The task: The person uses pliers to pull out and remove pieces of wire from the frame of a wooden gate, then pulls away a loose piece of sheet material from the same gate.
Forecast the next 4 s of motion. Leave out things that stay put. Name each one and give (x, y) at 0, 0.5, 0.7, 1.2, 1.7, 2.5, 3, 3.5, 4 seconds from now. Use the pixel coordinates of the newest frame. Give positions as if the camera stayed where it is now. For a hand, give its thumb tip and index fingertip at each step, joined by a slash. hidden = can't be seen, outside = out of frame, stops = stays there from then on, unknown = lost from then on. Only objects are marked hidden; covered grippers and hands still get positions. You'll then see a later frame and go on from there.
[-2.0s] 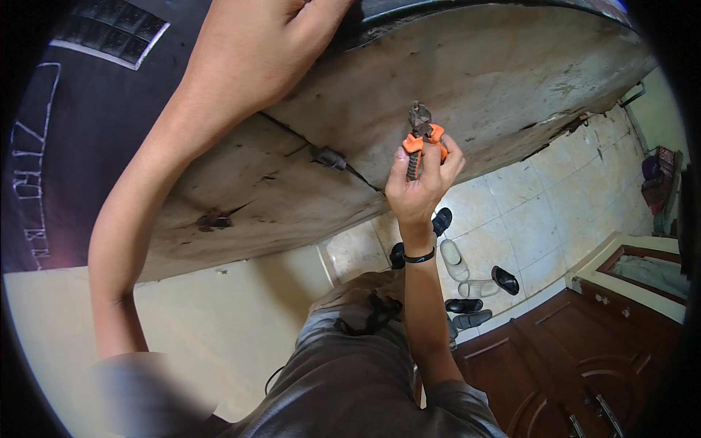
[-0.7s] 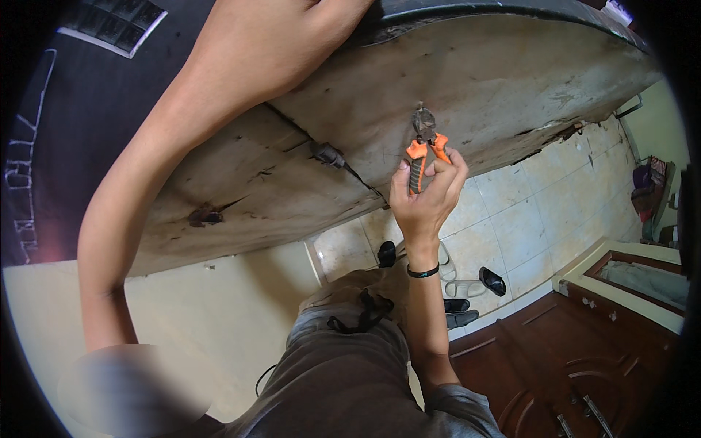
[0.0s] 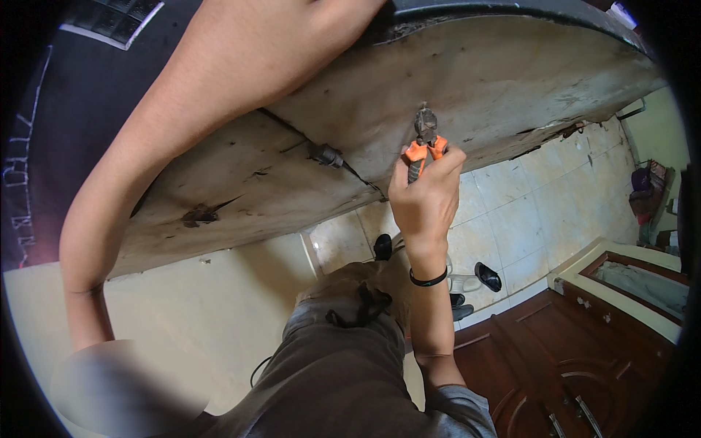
orange-handled cutting pliers: (425, 146) (421, 146) (419, 147) (416, 157) (423, 150) (420, 146) (419, 144) (419, 147) (422, 161)
gate leaf with dark frame and red bars: (487, 8) (487, 8) (487, 8) (487, 8) (487, 8) (510, 1) outside outside (516, 2)
right hand: (402, 159)/(438, 150) (400, 164)/(411, 158) (398, 168)/(403, 165) (399, 195)/(399, 186) (405, 171)/(441, 152) (394, 155)/(425, 152) (391, 162)/(398, 159) (418, 189)/(407, 183) (419, 202)/(411, 196)

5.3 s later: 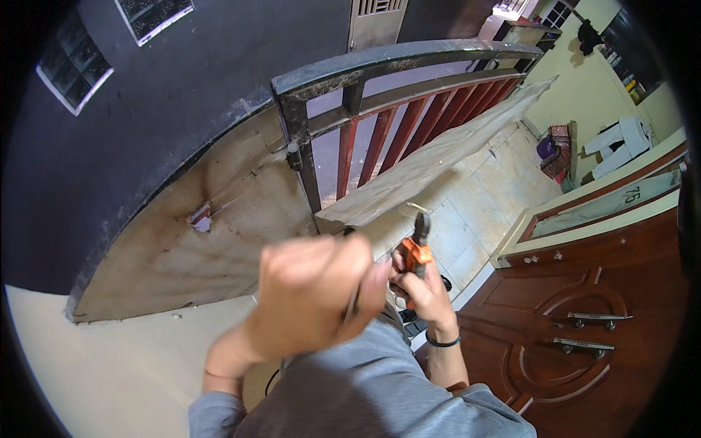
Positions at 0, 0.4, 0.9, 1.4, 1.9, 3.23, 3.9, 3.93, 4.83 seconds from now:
orange-handled cutting pliers: (417, 250) (456, 261) (442, 272) (510, 225) (579, 207) (604, 157) (592, 141) (592, 141) (546, 109)
bunch of wire scraps: (353, 301) (393, 246) (443, 215) (474, 194) (547, 152) (571, 118) hidden hidden hidden
short piece of tie wire: (417, 207) (446, 217) hidden hidden hidden hidden hidden hidden hidden
left hand: (375, 263)/(352, 277) (409, 235)/(400, 259) (433, 220)/(421, 239) (473, 175)/(474, 191) (546, 145)/(549, 150) (570, 116)/(572, 117) (556, 132)/(549, 138) (556, 131)/(548, 137) (550, 134)/(546, 134)
right hand: (399, 274)/(404, 267) (438, 298)/(437, 283) (435, 289)/(438, 270) (507, 234)/(507, 219) (574, 207)/(575, 202) (601, 153)/(600, 155) (589, 136)/(589, 138) (589, 135)/(589, 137) (549, 110)/(547, 117)

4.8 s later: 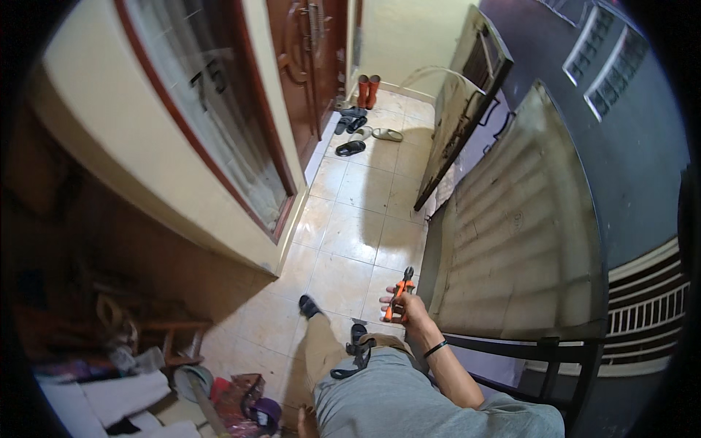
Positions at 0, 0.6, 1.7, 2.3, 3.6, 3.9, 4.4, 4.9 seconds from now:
orange-handled cutting pliers: (402, 288) (441, 165) (468, 88) (449, 72) (430, 95) (440, 109) (455, 109) (460, 108)
stained beige sheet panel: (455, 115) (455, 115) (425, 115) (476, 110) (504, 116) (517, 115) stops
left hand: (293, 401)/(301, 400) (285, 214)/(280, 213) (419, 68)/(423, 68) (490, 39)/(491, 35) (495, 34)/(504, 35) (500, 28)/(511, 30) stops
right hand: (395, 289)/(385, 283) (436, 167)/(431, 167) (465, 84)/(465, 91) (453, 72)/(452, 73) (431, 87)/(432, 97) (442, 100)/(438, 108) (458, 103)/(458, 107) (460, 103)/(462, 110)

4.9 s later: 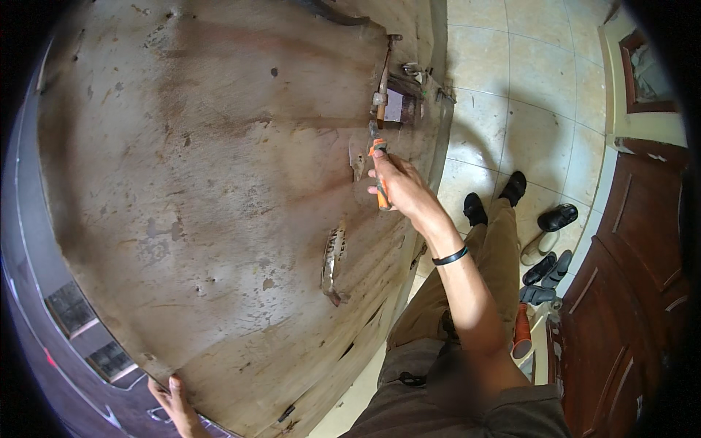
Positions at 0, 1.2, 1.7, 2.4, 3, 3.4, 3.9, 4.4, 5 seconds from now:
orange-handled cutting pliers: (378, 151) (410, 119) (398, 141) (400, 134) (396, 131) (401, 117) (400, 127) (407, 134) (482, 175)
stained beige sheet panel: (252, 203) (276, 228) (273, 231) (305, 219) (351, 219) (347, 199) (317, 203) (297, 213) (283, 212)
gate leaf with dark frame and red bars: hidden hidden hidden (111, 237) (151, 226) (165, 207) (144, 212) (121, 225) (87, 192)
left hand: (168, 377)/(154, 362) (184, 391)/(165, 379) (192, 394)/(170, 381) (203, 384)/(176, 353) (208, 386)/(178, 351) (212, 385)/(181, 353) (206, 381)/(175, 354) (201, 376)/(170, 351) (184, 368)/(161, 351)
right hand: (378, 150)/(374, 159) (394, 122)/(404, 134) (391, 160)/(392, 158) (404, 136)/(404, 147) (406, 123)/(393, 142) (408, 111)/(404, 121) (407, 132)/(403, 131) (408, 154)/(409, 152) (478, 188)/(487, 170)

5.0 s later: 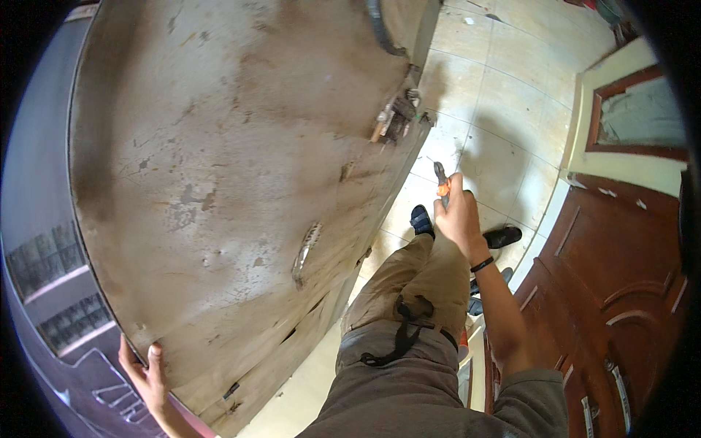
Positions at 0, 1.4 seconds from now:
orange-handled cutting pliers: (442, 187) (459, 341)
stained beige sheet panel: (252, 197) (257, 278)
gate leaf with dark frame and red bars: (73, 142) (143, 294)
left hand: (150, 346)/(123, 328) (341, 376)/(343, 368)
right hand: (437, 198)/(448, 184) (466, 359)/(454, 336)

